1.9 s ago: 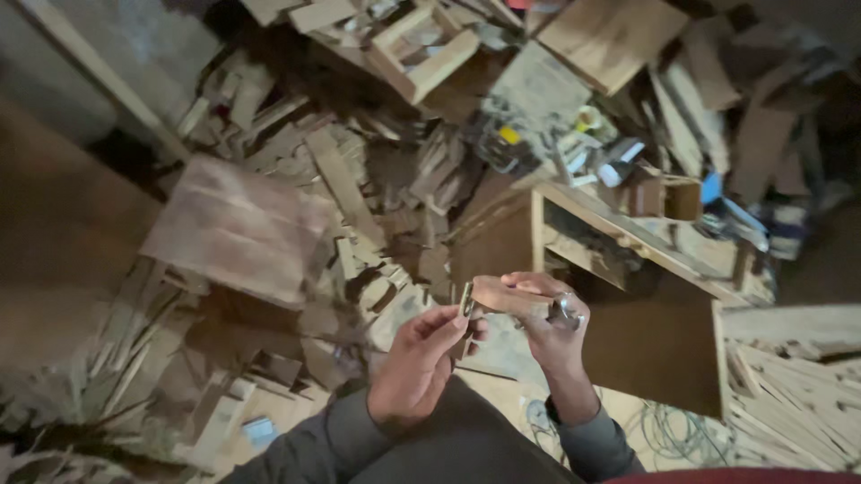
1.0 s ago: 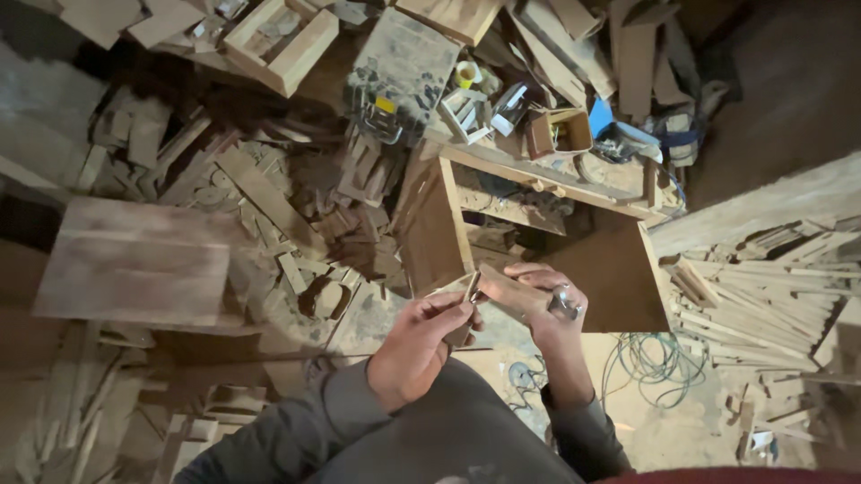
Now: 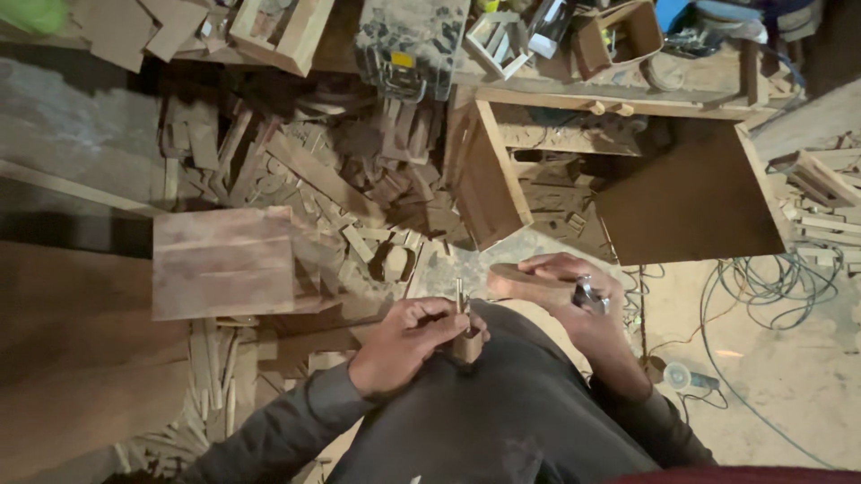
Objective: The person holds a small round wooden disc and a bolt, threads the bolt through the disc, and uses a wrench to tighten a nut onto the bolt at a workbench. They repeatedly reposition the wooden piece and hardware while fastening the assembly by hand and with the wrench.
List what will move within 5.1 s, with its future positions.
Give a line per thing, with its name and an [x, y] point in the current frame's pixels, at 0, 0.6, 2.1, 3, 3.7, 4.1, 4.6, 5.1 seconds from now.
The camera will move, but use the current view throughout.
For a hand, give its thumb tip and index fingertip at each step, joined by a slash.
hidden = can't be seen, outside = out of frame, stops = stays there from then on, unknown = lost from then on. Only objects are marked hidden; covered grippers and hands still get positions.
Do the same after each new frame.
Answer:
round wooden disc with holes: [527, 285] [522, 295] [505, 283] [505, 293] [798, 324] outside outside outside
silver open-ended wrench: [589, 296] [585, 311] [565, 300] [551, 313] [815, 366] [849, 462] outside outside
small wooden block with bolt through it: [467, 344] [470, 356] [467, 340] [450, 340] [618, 304] [767, 364] outside outside
short metal pin: [460, 296] [463, 311] [462, 296] [449, 301] [688, 337] [804, 354] outside outside
left hand: [462, 318]/[478, 328] [469, 337]/[475, 339] [461, 317]/[478, 325] [455, 323]/[449, 335] [630, 294]/[622, 297] [787, 363]/[768, 366] outside outside
right hand: [525, 294]/[521, 277] [527, 316]/[535, 286] [518, 307]/[517, 273] [521, 314]/[514, 288] [794, 346]/[803, 325] [838, 438]/outside outside outside

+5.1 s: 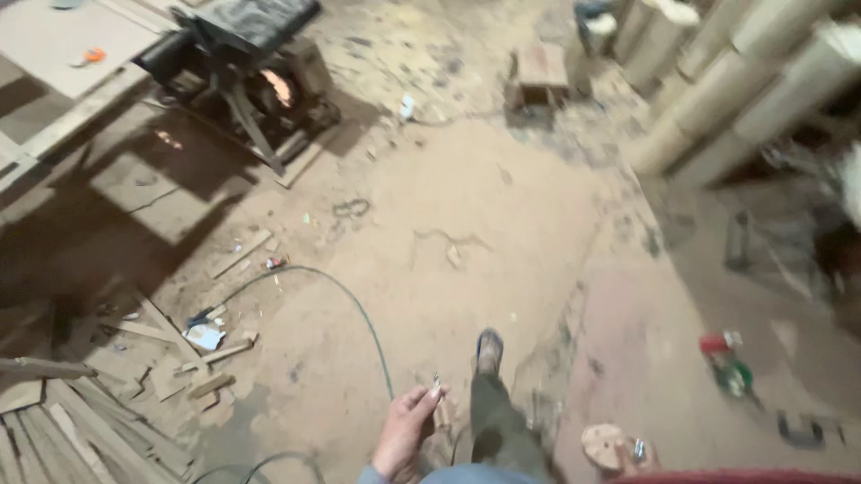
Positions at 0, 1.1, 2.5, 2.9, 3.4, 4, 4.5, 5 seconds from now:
round wooden disc with holes: [605, 445] [365, 46] outside stops
silver open-ended wrench: [640, 452] [384, 37] outside outside outside stops
small wooden block with bolt through it: [439, 407] [297, 57] outside outside outside stops
short metal pin: [436, 384] [287, 41] [249, 4] stops
left hand: [434, 391]/[446, 394] [297, 46]/[303, 58] outside outside outside outside outside outside
right hand: [601, 399]/[616, 397] [367, 40]/[369, 39] outside outside outside stops

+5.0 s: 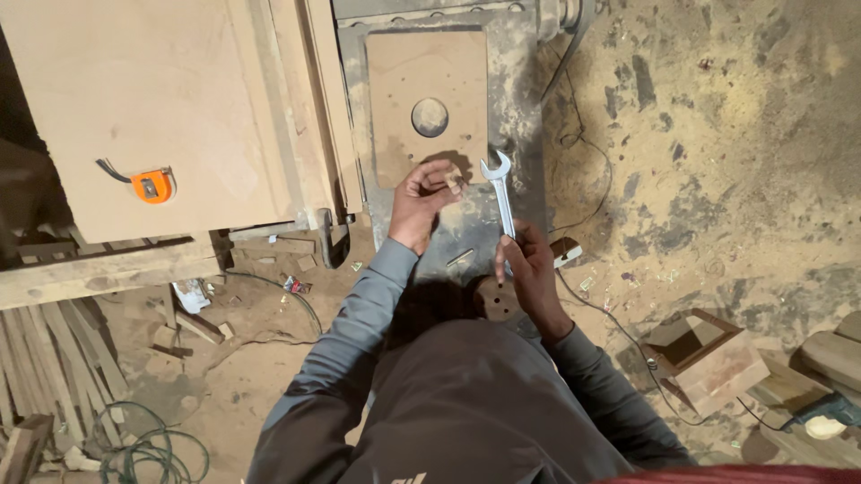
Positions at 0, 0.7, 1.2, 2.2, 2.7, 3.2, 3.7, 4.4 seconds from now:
silver open-ended wrench: [504, 211] [480, 181] [446, 158] [518, 217] [498, 220] [499, 227] stops
small wooden block with bolt through it: [452, 179] [442, 170] [440, 168] [447, 197] [438, 199] [428, 231] [437, 264] [481, 297]
short metal pin: [460, 257] [460, 257] [460, 257] [460, 257] [460, 257] [452, 251] [475, 251] [480, 272]
left hand: [461, 182]/[455, 152] [450, 171]/[444, 148] [448, 169]/[437, 146] [442, 196]/[449, 182] [426, 204]/[439, 178] [436, 228]/[445, 228] [437, 265]/[448, 245] [480, 298]/[475, 271]
right hand: [505, 238]/[502, 223] [487, 218]/[488, 187] [464, 193]/[459, 157] [512, 229]/[520, 204] [499, 248]/[502, 224] [467, 263]/[456, 247] [478, 258]/[475, 243] [484, 284]/[478, 260]

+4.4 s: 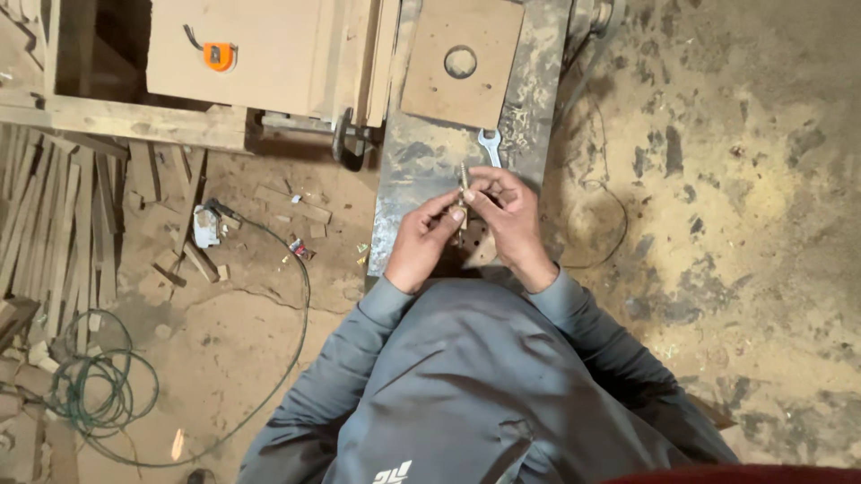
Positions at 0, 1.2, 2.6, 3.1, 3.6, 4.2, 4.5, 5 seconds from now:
round wooden disc with holes: [475, 242] [475, 242] [485, 219] [490, 218] [479, 220] [472, 240] stops
small wooden block with bolt through it: [461, 215] [457, 258] [475, 268] [476, 267] [456, 236] [443, 195] [440, 111] [472, 101]
short metal pin: [465, 180] [470, 238] [501, 260] [505, 256] [468, 214] [465, 187] [458, 192] [458, 192]
left hand: [460, 212]/[463, 192] [460, 243]/[476, 246] [481, 273]/[484, 279] [481, 267]/[486, 275] [459, 229]/[469, 239] [445, 184]/[454, 192] [451, 106]/[449, 86] [489, 99]/[479, 70]
right hand: [466, 194]/[467, 170] [506, 243]/[475, 229] [521, 231]/[458, 189] [515, 234]/[468, 180] [458, 241]/[452, 196] [454, 165]/[457, 164] [486, 191]/[489, 166] [514, 169]/[514, 155]

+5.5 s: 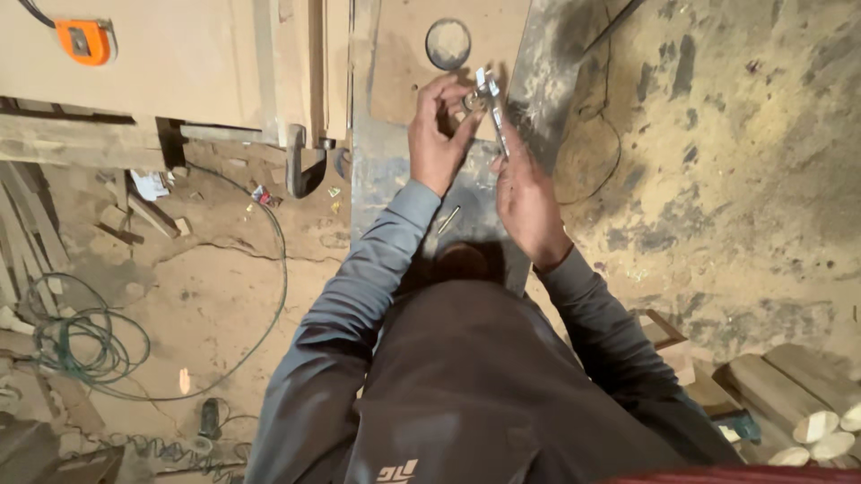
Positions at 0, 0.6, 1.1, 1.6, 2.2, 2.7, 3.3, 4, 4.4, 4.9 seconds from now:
silver open-ended wrench: [495, 114] [502, 111] [492, 124] [497, 193] [492, 308] stops
small wooden block with bolt through it: [471, 104] [471, 106] [471, 110] [419, 162] [422, 247] [452, 300] stops
short metal pin: [448, 221] [448, 221] [448, 221] [448, 221] [456, 249] [465, 282] [461, 295] [460, 284] [475, 302] [475, 316]
left hand: [482, 111]/[457, 68] [486, 111]/[458, 71] [487, 110]/[461, 68] [423, 165]/[418, 137] [417, 245]/[425, 223] [445, 303]/[451, 278] [447, 304]/[451, 281] [453, 295]/[462, 280] [443, 291]/[462, 275] [445, 289]/[466, 274]
right hand: [508, 168]/[514, 118] [516, 172]/[523, 128] [509, 171]/[515, 125] [510, 207]/[503, 182] [457, 222]/[450, 195] [474, 273]/[467, 243] [465, 286]/[450, 259] [466, 278]/[454, 251] [497, 295]/[488, 276] [487, 297]/[479, 282]

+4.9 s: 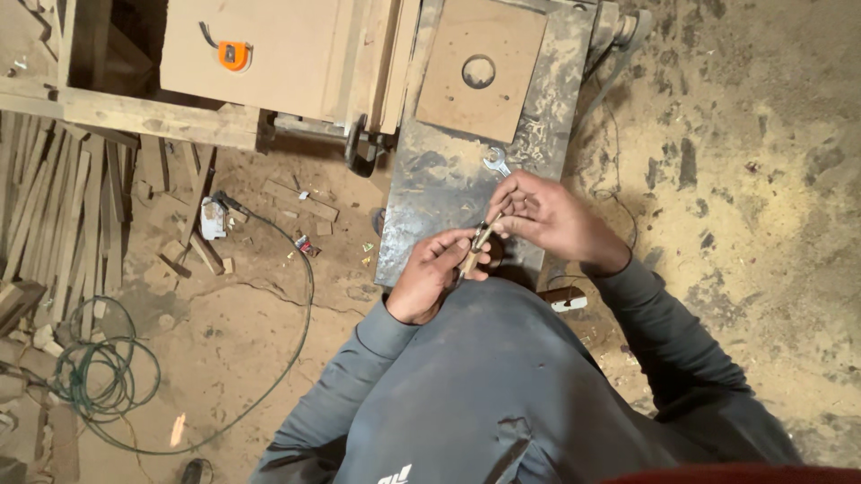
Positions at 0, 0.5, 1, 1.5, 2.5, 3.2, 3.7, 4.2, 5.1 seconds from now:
round wooden disc with holes: [494, 251] [484, 245] [474, 239] [499, 213] [466, 221] [463, 221] [481, 230] [478, 223] [478, 223]
silver open-ended wrench: [500, 165] [500, 165] [500, 165] [500, 165] [500, 165] [500, 165] [500, 165] [517, 165] [531, 135]
small wooden block with bolt through it: [471, 259] [472, 268] [472, 275] [474, 278] [470, 280] [469, 281] [448, 237] [451, 205] [471, 133]
short metal pin: [488, 230] [483, 239] [485, 243] [492, 245] [491, 245] [489, 247] [455, 208] hidden hidden
left hand: [464, 241]/[484, 235] [473, 251]/[487, 245] [477, 259]/[490, 258] [481, 262]/[494, 263] [480, 262]/[493, 264] [478, 262]/[491, 263] [455, 220]/[464, 224] [455, 210]/[449, 210] [464, 118]/[481, 113]
right hand: [500, 224]/[494, 209] [490, 229]/[485, 223] [478, 244]/[471, 223] [508, 228]/[482, 199] [509, 223]/[490, 226] [492, 224]/[485, 225] [469, 243]/[464, 225] [518, 212]/[512, 191] [529, 184]/[525, 173]

